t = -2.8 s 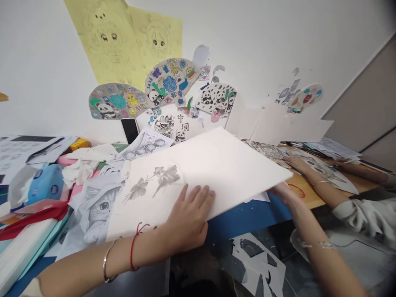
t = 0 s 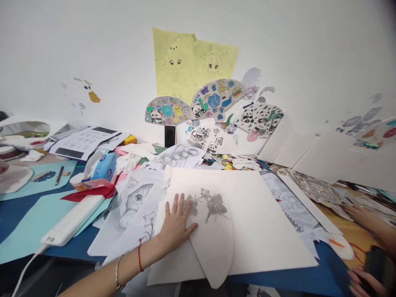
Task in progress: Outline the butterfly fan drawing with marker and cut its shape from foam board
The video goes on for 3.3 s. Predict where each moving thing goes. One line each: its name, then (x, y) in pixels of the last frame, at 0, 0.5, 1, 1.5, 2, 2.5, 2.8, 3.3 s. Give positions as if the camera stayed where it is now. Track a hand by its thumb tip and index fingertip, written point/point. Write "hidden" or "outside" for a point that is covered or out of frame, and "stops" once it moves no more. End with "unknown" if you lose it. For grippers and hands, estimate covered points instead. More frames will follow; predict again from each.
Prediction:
large white foam board: (238, 223) (238, 223) (225, 214) (204, 224) stops
butterfly fan drawing: (207, 227) (203, 224) (197, 217) (192, 222) (203, 207) (206, 195) (204, 198) (202, 205)
dark green utility knife: hidden (286, 230) (240, 193) (216, 255) (227, 242) (248, 198) (247, 198) (246, 236)
left hand: (195, 223)/(192, 202) (195, 204)/(191, 187) (211, 173)/(211, 168) (193, 200)/(197, 178) (191, 186)/(190, 173) (179, 200)/(187, 178) (176, 211)/(189, 184) (177, 190)/(192, 177)

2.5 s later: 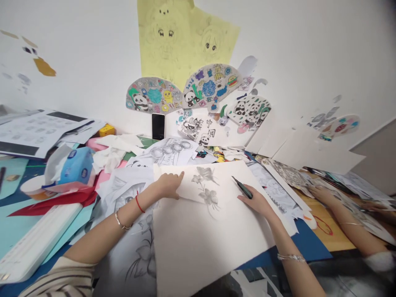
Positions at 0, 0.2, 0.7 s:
butterfly fan drawing: (205, 190) (204, 193) (203, 200)
dark green utility knife: (244, 189) (242, 189) (246, 225)
left hand: (179, 198)/(185, 174) (177, 210)/(188, 180) (175, 187)/(191, 172)
right hand: (240, 195)/(242, 185) (240, 196)/(241, 183) (246, 232)/(247, 210)

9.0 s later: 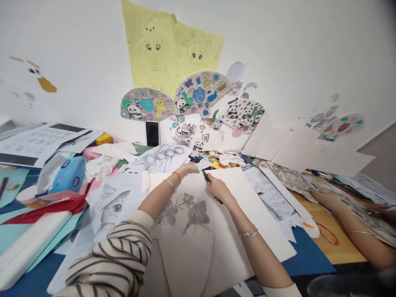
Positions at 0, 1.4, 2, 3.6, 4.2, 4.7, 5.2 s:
large white foam board: (213, 227) (211, 231) (209, 231) (200, 229) (193, 209) (193, 182) (238, 141)
dark green utility knife: (211, 185) (205, 208) (222, 266) (370, 254) (323, 210) hidden hidden
left hand: (201, 170)/(199, 169) (199, 174)/(197, 173) (199, 175)/(197, 175) (200, 142)/(201, 144) (187, 114)/(189, 119) (210, 94)/(206, 101) outside
right hand: (210, 183)/(208, 175) (217, 227)/(216, 211) outside/(228, 263) (318, 231)/(317, 229) (244, 179)/(251, 183) (240, 157)/(244, 153) outside/(314, 6)

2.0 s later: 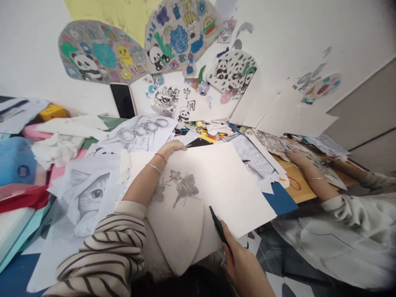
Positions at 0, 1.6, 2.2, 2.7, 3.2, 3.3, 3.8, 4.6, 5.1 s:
large white foam board: (201, 198) (193, 199) (185, 182) (183, 154) (245, 86) (259, 50) (333, 79) hidden hidden
dark green utility knife: (219, 229) (395, 203) hidden hidden hidden hidden hidden hidden hidden
left hand: (187, 147)/(185, 148) (186, 105)/(188, 109) (164, 59)/(168, 70) (198, 6)/(192, 27) unknown
right hand: (226, 246)/(221, 221) (301, 184)/(298, 182) (235, 146)/(240, 149) (231, 123)/(234, 119) unknown

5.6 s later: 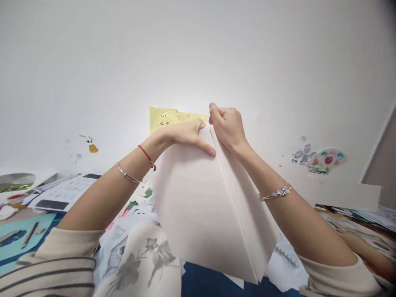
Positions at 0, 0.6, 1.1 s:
large white foam board: (201, 206) (194, 205) (187, 218)
left hand: (213, 155)/(205, 147) (200, 143)/(186, 148) (179, 148)/(160, 155)
right hand: (209, 99)/(212, 127) (212, 103)/(218, 127) (218, 115)/(220, 145)

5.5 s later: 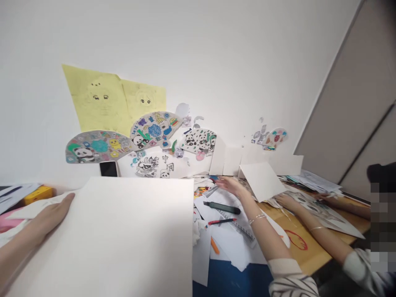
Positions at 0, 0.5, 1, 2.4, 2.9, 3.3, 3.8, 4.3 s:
large white foam board: hidden (123, 182) (147, 163) (168, 171) (185, 213) (185, 212) (166, 253) (201, 243)
right hand: (217, 178)/(215, 178) (187, 211)/(180, 177) (204, 175)/(203, 167) (208, 177)/(217, 168) (226, 176)/(235, 159) (214, 162)/(213, 154) (102, 243)/(127, 233) (128, 228)/(146, 244)

